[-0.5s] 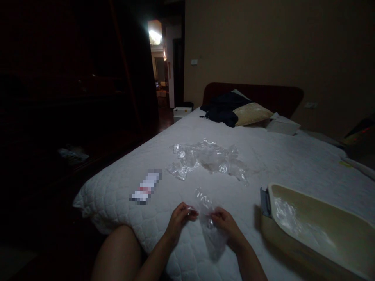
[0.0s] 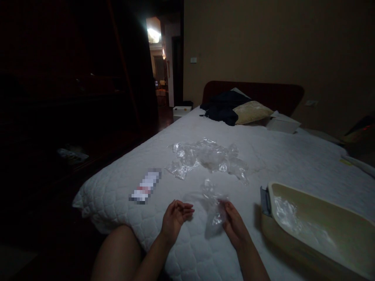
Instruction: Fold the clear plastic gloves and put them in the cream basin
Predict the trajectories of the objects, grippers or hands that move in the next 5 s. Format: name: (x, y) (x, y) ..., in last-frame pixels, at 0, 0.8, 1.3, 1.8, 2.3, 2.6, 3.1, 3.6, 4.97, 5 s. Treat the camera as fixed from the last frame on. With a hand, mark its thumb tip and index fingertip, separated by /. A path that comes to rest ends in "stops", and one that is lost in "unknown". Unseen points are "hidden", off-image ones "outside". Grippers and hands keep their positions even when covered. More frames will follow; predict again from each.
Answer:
clear plastic glove: (212, 209) (200, 213) (208, 208) (204, 206) (195, 205) (195, 208) (195, 211) (203, 216) (206, 218) (206, 219)
left hand: (179, 202)/(184, 208) (198, 216)/(200, 218) (198, 218)/(199, 213) (188, 208)/(188, 207) (188, 210)/(190, 212) (183, 208)/(190, 221) (201, 222)/(201, 237) (196, 228)/(200, 238) (183, 217)/(185, 206) (183, 217)/(185, 207)
right hand: (224, 205)/(223, 202) (206, 221)/(205, 216) (223, 206)/(219, 204) (228, 203)/(223, 200) (218, 206)/(218, 200) (225, 204)/(222, 204) (218, 206)/(217, 202) (219, 207)/(218, 198) (227, 211)/(225, 207) (228, 211)/(226, 207)

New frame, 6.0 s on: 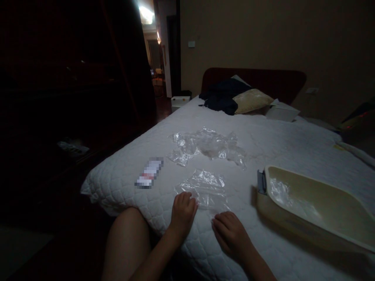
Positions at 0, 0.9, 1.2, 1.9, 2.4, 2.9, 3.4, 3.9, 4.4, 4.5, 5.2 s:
left hand: (196, 203)/(196, 202) (202, 213)/(207, 205) (201, 207)/(205, 204) (203, 216)/(199, 211) (201, 220)/(200, 218) (198, 215)/(200, 208) (200, 216)/(201, 198) (200, 216)/(201, 198) (199, 214)/(201, 198) (199, 213)/(202, 199) (208, 236)/(210, 218)
right hand: (217, 228)/(212, 224) (218, 226)/(213, 222) (219, 226)/(213, 222) (218, 225)/(214, 221) (218, 226)/(214, 221) (223, 219)/(220, 213) (211, 208)/(212, 201) (218, 205)/(211, 197) (221, 209)/(213, 197) (221, 213)/(215, 199) (223, 208)/(221, 198)

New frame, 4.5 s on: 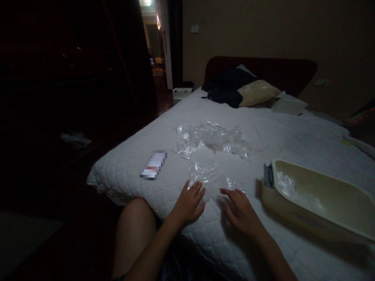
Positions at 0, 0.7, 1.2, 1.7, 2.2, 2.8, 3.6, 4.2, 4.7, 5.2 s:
clear plastic glove: (212, 184) (211, 188) (218, 196) (219, 199) (216, 193) (216, 193) (214, 192) stops
left hand: (204, 204)/(207, 191) (214, 226)/(216, 209) (196, 199)/(203, 190) (193, 197)/(197, 189) (183, 188)/(187, 187) (183, 189)/(189, 185) (190, 188)/(191, 188) (190, 189)/(191, 183) (193, 194)/(194, 184) (189, 187)/(191, 184)
right hand: (227, 205)/(221, 192) (228, 200)/(227, 190) (252, 203)/(250, 197) (253, 207)/(251, 203) (199, 211)/(195, 208) (194, 203)/(191, 201) (204, 186)/(202, 186) (203, 184)/(200, 183) (202, 184)/(199, 183) (204, 184)/(202, 178)

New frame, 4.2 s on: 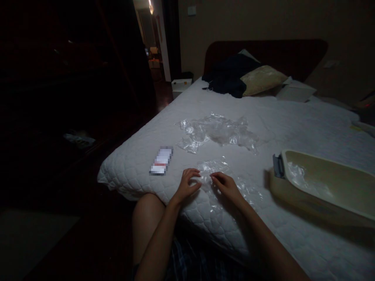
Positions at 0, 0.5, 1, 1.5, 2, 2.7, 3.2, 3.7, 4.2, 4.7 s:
clear plastic glove: (224, 185) (223, 186) (223, 187) (222, 187) (223, 189) (234, 191) stops
left hand: (200, 183)/(201, 177) (203, 187)/(204, 178) (199, 181)/(201, 178) (199, 183)/(201, 182) (198, 182)/(201, 181) (220, 188)/(221, 186) (268, 205)/(266, 204) (257, 188)/(256, 189) (232, 182)/(233, 184) (232, 183)/(232, 187)
right hand: (213, 178)/(210, 177) (212, 178)/(209, 177) (214, 178)/(211, 172) (211, 176)/(209, 177) (250, 181)/(247, 181) (277, 193)/(271, 191) (293, 199)/(285, 197) (291, 198)/(282, 196) (265, 188)/(260, 185) (251, 184)/(248, 182)

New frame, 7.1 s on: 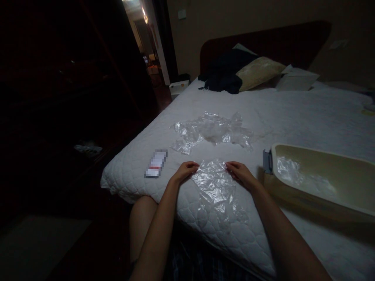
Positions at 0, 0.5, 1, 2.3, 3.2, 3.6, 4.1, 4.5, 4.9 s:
left hand: (199, 168)/(199, 166) (198, 167)/(198, 166) (197, 167)/(198, 165) (197, 160)/(200, 159) (195, 167)/(193, 170) (200, 172)/(198, 170) (199, 174)/(198, 172) (197, 175)/(197, 173) (194, 176)/(197, 173)
right hand: (227, 165)/(225, 166) (227, 166)/(226, 164) (229, 167)/(228, 165) (223, 159)/(222, 157) (234, 168)/(234, 171) (231, 174)/(231, 172) (231, 174)/(232, 173) (232, 175)/(231, 174) (234, 173)/(232, 174)

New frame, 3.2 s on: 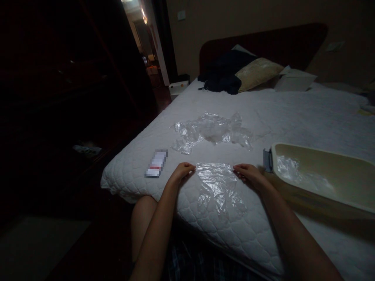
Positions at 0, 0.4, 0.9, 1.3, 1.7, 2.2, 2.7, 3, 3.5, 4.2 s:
left hand: (196, 166)/(194, 169) (200, 171)/(198, 169) (200, 173)/(199, 171) (198, 175)/(198, 172) (195, 175)/(198, 172) (191, 172)/(200, 172) (192, 172)/(200, 173) (191, 172)/(199, 173) (193, 173)/(199, 174) (204, 177)/(202, 179)
right hand: (234, 168)/(235, 170) (231, 173)/(231, 172) (232, 173)/(232, 172) (233, 175)/(231, 173) (235, 172)/(232, 173) (232, 173)/(232, 170) (215, 171)/(214, 170) (231, 172)/(230, 170) (245, 174)/(243, 172) (242, 180)/(244, 180)

